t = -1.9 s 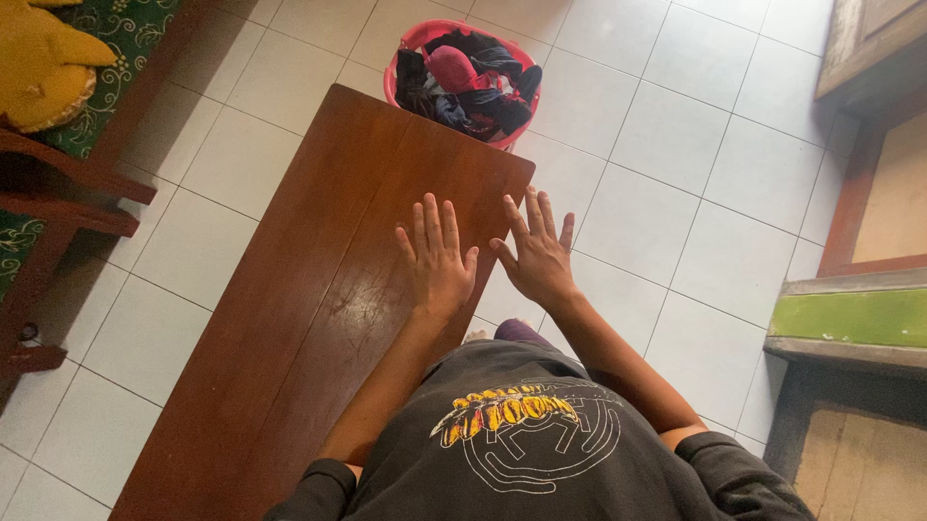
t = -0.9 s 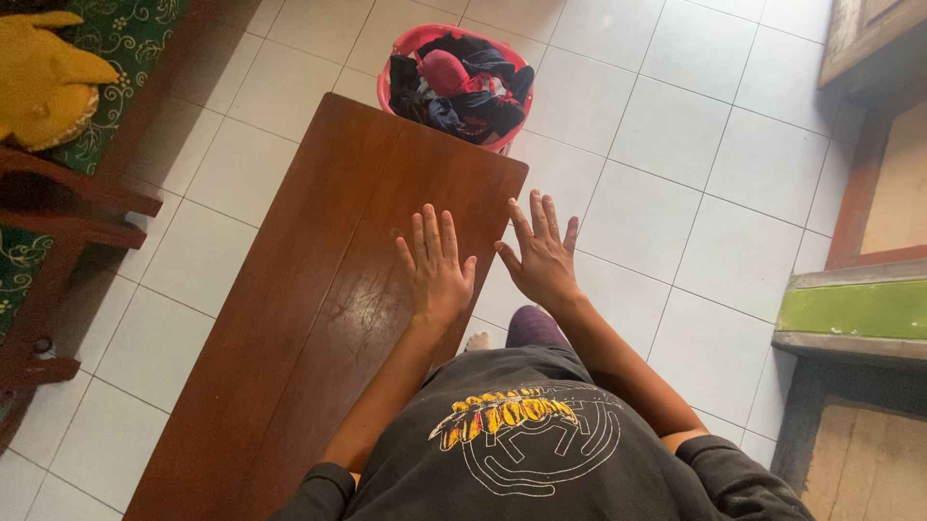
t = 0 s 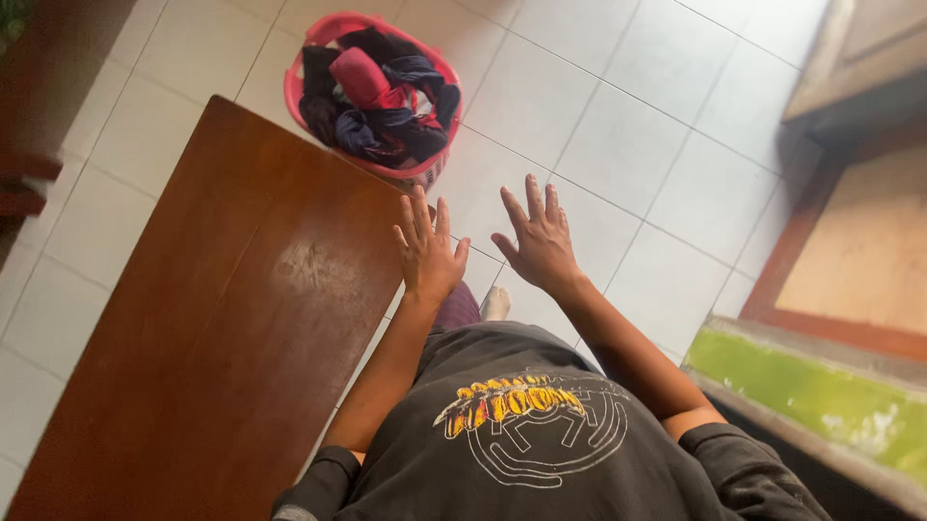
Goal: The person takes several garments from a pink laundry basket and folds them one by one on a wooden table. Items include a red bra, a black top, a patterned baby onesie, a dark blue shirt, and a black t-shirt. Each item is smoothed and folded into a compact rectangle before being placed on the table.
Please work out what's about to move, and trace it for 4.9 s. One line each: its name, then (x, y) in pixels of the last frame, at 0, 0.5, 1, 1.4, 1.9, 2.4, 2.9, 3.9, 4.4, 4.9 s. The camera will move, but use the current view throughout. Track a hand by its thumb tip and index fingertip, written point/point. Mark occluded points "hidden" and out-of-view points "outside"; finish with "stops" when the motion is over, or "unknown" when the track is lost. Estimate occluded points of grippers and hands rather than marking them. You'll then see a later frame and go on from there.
red bra: (362, 80) (362, 80) (332, 124) (288, 131) (320, 285) (391, 364) (419, 313) (404, 419) (386, 383) (411, 359)
left hand: (467, 239)/(439, 196) (444, 223)/(438, 223) (392, 206)/(369, 211) (444, 209)/(422, 203) (432, 260)/(439, 234) (378, 288)/(362, 269) (447, 254)/(429, 239) (380, 413)/(387, 418) (426, 316)/(407, 310) (409, 297)/(426, 314)
right hand: (492, 238)/(504, 189) (478, 224)/(474, 201) (414, 210)/(404, 187) (446, 164)/(434, 175) (447, 210)/(443, 220) (481, 202)/(476, 205) (402, 228)/(405, 227) (456, 178)/(433, 186) (400, 233)/(359, 247) (386, 216)/(372, 226)

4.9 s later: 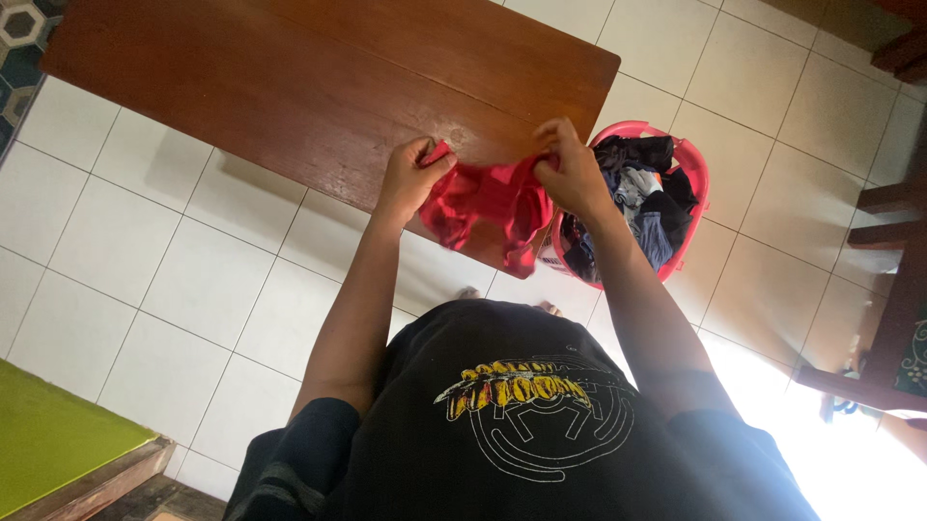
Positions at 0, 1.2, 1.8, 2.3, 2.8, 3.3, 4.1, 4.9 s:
red bra: (485, 203) (488, 219) (488, 214) (492, 212) (483, 218) (469, 212) (482, 213) (452, 183)
left hand: (454, 155)/(432, 168) (491, 179)/(487, 175) (487, 188)/(475, 181) (477, 186)/(479, 182) (481, 189)/(475, 186) (466, 186)/(463, 185) (420, 198)/(417, 202) (339, 167)/(334, 175)
right hand: (546, 162)/(540, 144) (511, 183)/(505, 171) (501, 188)/(498, 186) (507, 185)/(501, 176) (502, 191)/(499, 188) (490, 188)/(486, 179) (525, 191)/(526, 199) (586, 171)/(588, 168)

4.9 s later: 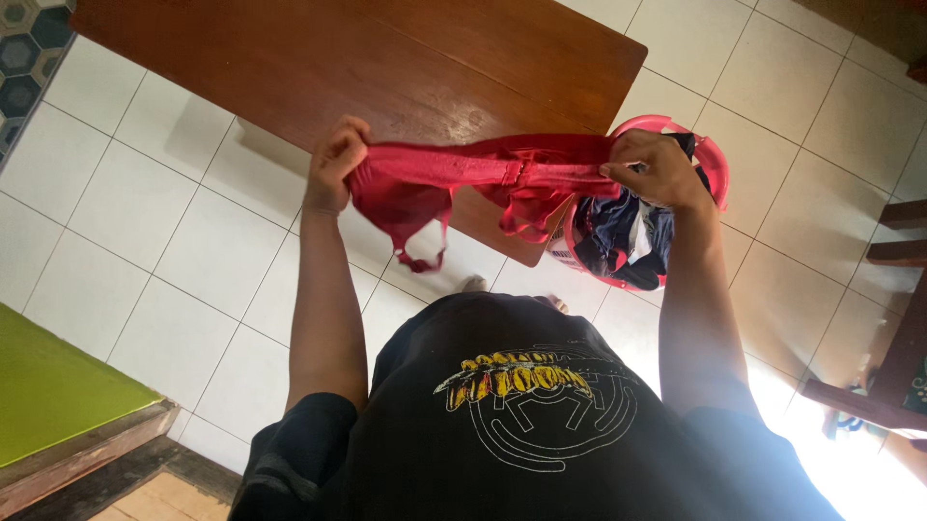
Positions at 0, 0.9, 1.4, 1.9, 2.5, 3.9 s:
red bra: (471, 177) (513, 155) (494, 178) (437, 165) (342, 180) (110, 34)
left hand: (361, 154)/(354, 161) (392, 144)/(374, 151) (419, 137)/(415, 121) (388, 143)/(383, 114) (304, 165)/(322, 166) (81, 21)/(122, 21)
right hand: (608, 172)/(610, 170) (631, 165)/(631, 152) (552, 148)/(557, 123) (441, 139)/(437, 126) (323, 62)/(312, 33) (178, 6)/outside

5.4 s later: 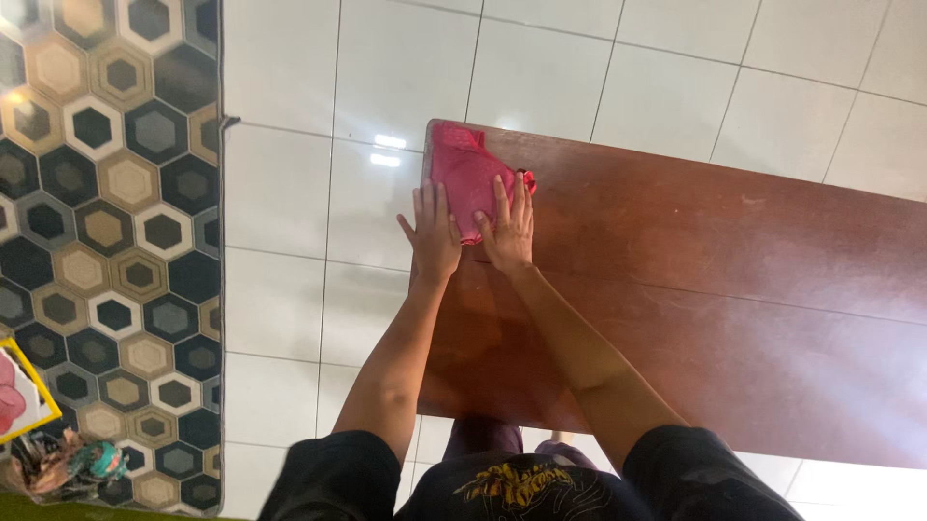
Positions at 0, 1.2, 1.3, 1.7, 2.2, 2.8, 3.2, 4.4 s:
red bra: (471, 178) (403, 157) stops
left hand: (453, 216)/(438, 183) (728, 365)/(754, 338) (742, 354)/(764, 328) (808, 321)/(821, 306) (822, 301)/(826, 295) (911, 337)/outside outside (890, 465)/(862, 455)
right hand: (475, 214)/(499, 175) (775, 396)/(824, 388) (783, 392)/(832, 386) (828, 359)/(848, 350) (802, 259)/(801, 248) outside outside (893, 418)/(902, 425)

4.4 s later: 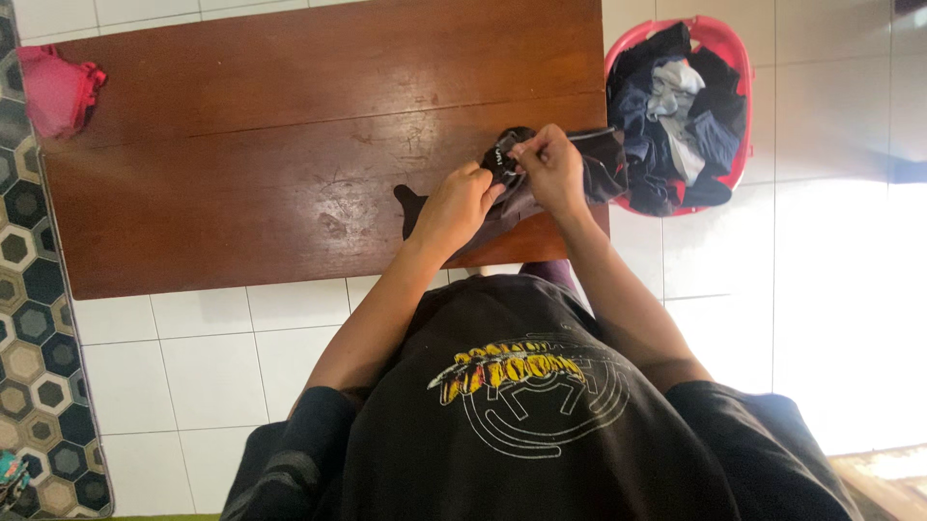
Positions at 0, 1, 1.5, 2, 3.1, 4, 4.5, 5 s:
black shorts with zip pocket: (521, 181) (534, 186) (463, 140) (454, 121) (526, 91) (481, 195) (500, 187) (493, 195)
left hand: (499, 186)/(481, 189) (493, 190)/(475, 194) (388, 77)/(393, 71) (400, 69)/(420, 72) (494, 171)/(488, 125) (500, 163)/(486, 144) (511, 156)/(489, 162) (473, 158)/(497, 109)
right hand: (517, 145)/(529, 150) (502, 168)/(528, 151) (540, 163)/(537, 155) (485, 159)/(471, 116) (536, 96)/outside (499, 155)/(501, 131) (527, 112)/(532, 115) (508, 144)/(508, 144)

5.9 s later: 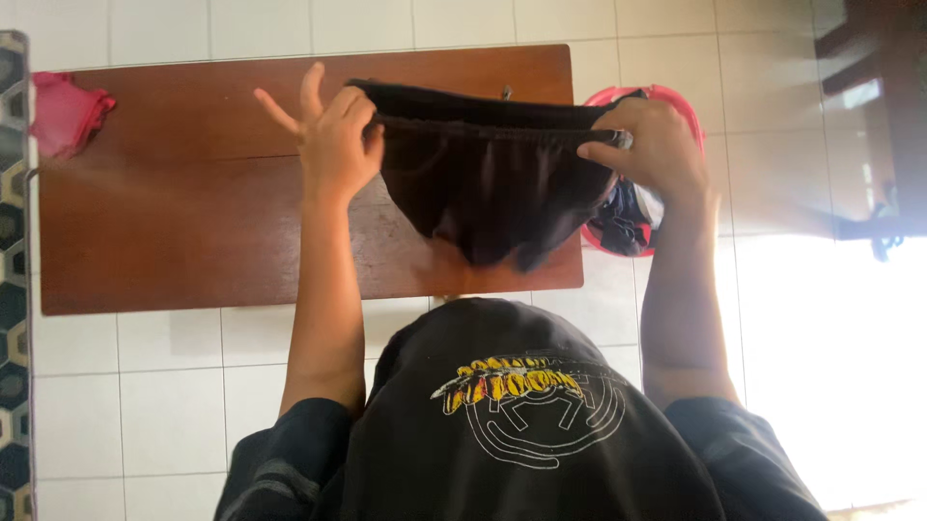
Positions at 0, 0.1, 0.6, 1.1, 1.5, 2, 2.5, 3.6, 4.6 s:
black shorts with zip pocket: (490, 171) (486, 148) (471, 179) (452, 182) (421, 146) (466, 207) (461, 186) (431, 196) (370, 209)
left hand: (385, 123)/(377, 122) (390, 133)/(374, 129) (352, 184)/(343, 168) (390, 151)/(386, 146) (419, 158)/(406, 129) (429, 208)/(417, 178) (439, 212)/(409, 201) (399, 268)/(404, 251) (334, 242)/(322, 230)
right hand: (584, 150)/(595, 129) (584, 127)/(587, 110) (599, 142)/(590, 126) (496, 118)/(477, 109) (444, 151)/(442, 120) (486, 138)/(484, 109) (490, 187)/(480, 163) (486, 257)/(478, 244) (412, 195)/(417, 182)

